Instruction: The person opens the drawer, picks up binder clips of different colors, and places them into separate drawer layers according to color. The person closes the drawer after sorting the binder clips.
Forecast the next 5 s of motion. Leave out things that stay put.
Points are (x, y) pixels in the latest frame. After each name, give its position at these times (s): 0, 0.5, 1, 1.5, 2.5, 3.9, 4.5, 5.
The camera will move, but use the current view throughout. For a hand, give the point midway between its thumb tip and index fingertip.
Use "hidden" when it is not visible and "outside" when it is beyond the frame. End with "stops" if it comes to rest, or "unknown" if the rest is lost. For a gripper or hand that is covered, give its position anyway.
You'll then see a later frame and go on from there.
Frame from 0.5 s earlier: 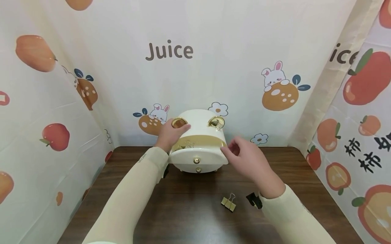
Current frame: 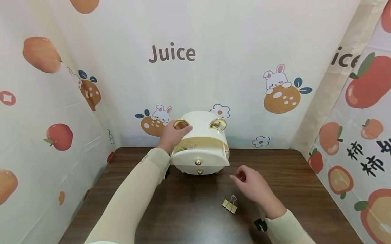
gold binder clip: (230, 206) (230, 206) (230, 206) (227, 206) (225, 195) (225, 140) (213, 141) (209, 147)
right hand: (234, 177) (230, 189) (232, 202) (230, 209) (229, 197) (230, 144) (217, 145) (214, 151)

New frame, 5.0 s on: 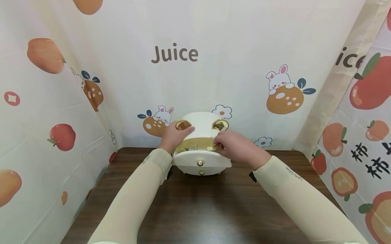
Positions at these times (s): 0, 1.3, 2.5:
cream top drawer with gold knob: (200, 158) (200, 158) (200, 145)
right hand: (216, 152) (206, 155) (204, 154)

